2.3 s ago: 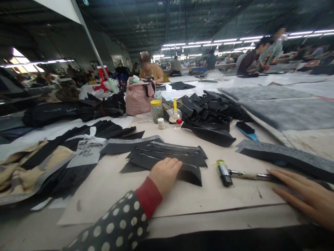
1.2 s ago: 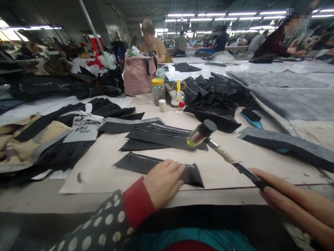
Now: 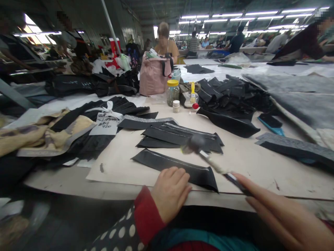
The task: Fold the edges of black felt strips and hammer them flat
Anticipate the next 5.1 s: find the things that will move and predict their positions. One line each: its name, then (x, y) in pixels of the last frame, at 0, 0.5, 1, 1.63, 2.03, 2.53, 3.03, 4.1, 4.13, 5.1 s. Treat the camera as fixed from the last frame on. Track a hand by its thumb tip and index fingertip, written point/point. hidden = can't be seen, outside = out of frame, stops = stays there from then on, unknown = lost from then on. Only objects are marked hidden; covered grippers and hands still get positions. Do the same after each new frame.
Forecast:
mallet with yellow-faced head: (218, 167) (204, 163) (193, 152) (164, 132) (189, 149) (212, 157) (212, 157) (206, 167) (209, 166) (238, 177)
black felt strip: (176, 169) (175, 170) (176, 170) (175, 170) (175, 170) (174, 181) (201, 110) hidden hidden hidden
black felt strip: (180, 138) (180, 138) (180, 138) (180, 138) (180, 138) (180, 138) (180, 138) (181, 142) (181, 142) (179, 161)
left hand: (189, 187)/(191, 178) (189, 188)/(190, 179) (188, 189)/(189, 180) (188, 189)/(189, 179) (189, 192)/(189, 180) (189, 199)/(195, 192) (190, 150)/(203, 144) (182, 141)/(183, 136) (182, 143)/(184, 137) (194, 170)/(196, 165)
right hand: (249, 200)/(231, 175) (236, 187)/(220, 168) (217, 178)/(204, 160) (188, 160)/(177, 146) (210, 165)/(200, 153) (212, 166)/(201, 160) (223, 111)/(210, 111) (241, 179)/(231, 174) (243, 181)/(233, 176) (282, 219)/(266, 190)

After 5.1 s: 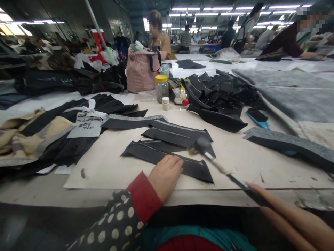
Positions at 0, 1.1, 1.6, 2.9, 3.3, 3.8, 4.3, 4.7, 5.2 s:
mallet with yellow-faced head: (225, 172) (210, 159) (198, 164) (162, 166) (170, 160) (228, 132) (214, 130) (206, 119) (194, 130)
black felt strip: (168, 160) (170, 167) (168, 168) (160, 173) (163, 169) (171, 173) stops
black felt strip: (176, 139) (176, 139) (176, 139) (176, 139) (176, 139) (182, 141) (179, 141) (178, 144) (181, 149)
left hand: (182, 169)/(184, 163) (177, 179)/(181, 173) (175, 181)/(180, 174) (176, 190)/(183, 179) (176, 196)/(185, 185) (183, 132)/(184, 129) (190, 138)/(190, 134) (183, 136)/(182, 133) (182, 142)/(181, 137)
right hand: (265, 211)/(251, 184) (246, 198)/(233, 171) (240, 201)/(223, 176) (195, 182)/(182, 167) (200, 181)/(189, 166) (251, 158)/(243, 143) (238, 148)/(228, 138) (228, 140)/(220, 129) (214, 140)/(207, 132)

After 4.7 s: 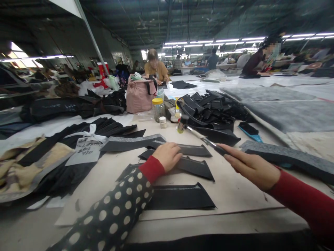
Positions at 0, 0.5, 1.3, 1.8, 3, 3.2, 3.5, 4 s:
mallet with yellow-faced head: (202, 138) (192, 149) (177, 137) (188, 147) (216, 152) (227, 147) (220, 163) (223, 144)
left hand: (183, 156)/(182, 152) (182, 161)/(180, 156) (182, 161)/(180, 157) (182, 162)/(180, 157) (186, 161)/(187, 159) (188, 164)/(187, 161) (188, 167)/(186, 166) (189, 173)/(186, 169)
right hand: (225, 159)/(216, 147) (212, 159)/(205, 150) (196, 152)/(190, 143) (208, 155)/(201, 146) (237, 171)/(229, 160) (261, 177)/(249, 159) (253, 185)/(240, 168) (243, 180)/(234, 161)

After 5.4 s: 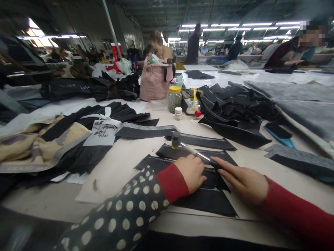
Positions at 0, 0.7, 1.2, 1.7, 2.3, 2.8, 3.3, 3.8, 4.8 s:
mallet with yellow-faced head: (194, 152) (229, 150) (264, 162) (228, 180) (221, 161) (197, 170) (190, 151) (202, 166) (299, 177)
black felt strip: (193, 201) (193, 201) (193, 201) (193, 201) (193, 201) (193, 201) (193, 201) (193, 201) (181, 198)
left hand: (207, 178)/(201, 169) (201, 165)/(204, 163) (196, 181)/(195, 172) (197, 184)/(197, 173) (192, 185)/(194, 180) (193, 185)/(193, 182) (193, 186)/(192, 184) (192, 186)/(192, 185) (201, 198)/(200, 184)
right hand: (223, 165)/(213, 153) (255, 184)/(245, 164) (301, 220)/(283, 187) (281, 217)/(259, 188) (257, 201)/(239, 176) (238, 196)/(220, 175) (221, 179)/(208, 162) (243, 193)/(226, 173) (333, 201)/(316, 175)

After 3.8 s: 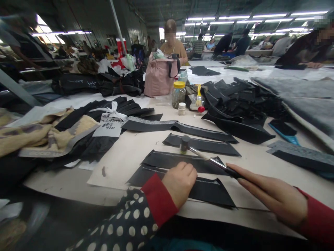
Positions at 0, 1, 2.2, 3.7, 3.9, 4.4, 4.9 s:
mallet with yellow-faced head: (206, 157) (296, 170) stops
black felt strip: (188, 188) (188, 185) (171, 180) (213, 181) stops
black felt strip: (187, 163) (193, 162) (193, 162) (197, 155) stops
left hand: (195, 175)/(195, 175) (204, 186)/(203, 174) (196, 182)/(195, 172) (193, 160)/(194, 158) (194, 162)/(195, 156) (197, 162)/(195, 158) (197, 158)/(194, 158)
right hand: (245, 183)/(229, 164) outside/(323, 171) unknown

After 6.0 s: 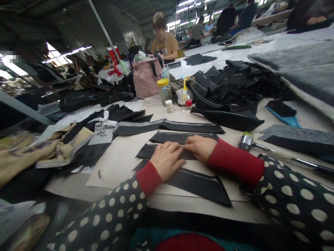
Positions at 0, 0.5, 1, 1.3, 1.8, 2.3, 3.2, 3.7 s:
black felt strip: (185, 181) (185, 181) (185, 182) (182, 181) (177, 159) (184, 136) (195, 127) (195, 129)
black felt strip: (181, 153) (177, 152) (175, 152) (176, 153) (181, 153) (184, 133) (195, 126) (194, 128)
black felt strip: (184, 138) (184, 138) (184, 138) (184, 138) (184, 138) (186, 127) (195, 123) (195, 126)
black felt strip: (191, 127) (191, 127) (191, 127) (191, 127) (191, 127) (191, 127) (196, 121) (196, 123)
left hand: (186, 161)/(185, 150) (163, 154)/(165, 149) (175, 182)/(176, 169) (177, 183)/(176, 171) (173, 158)/(175, 150) (178, 139)/(180, 133) (187, 131)/(188, 122) (187, 133)/(186, 126)
right hand: (191, 150)/(184, 150) (192, 154)/(193, 152) (188, 155)/(191, 147) (189, 158)/(191, 148) (184, 149)/(184, 155) (197, 137)/(195, 134) (202, 125)/(202, 121) (203, 128)/(203, 125)

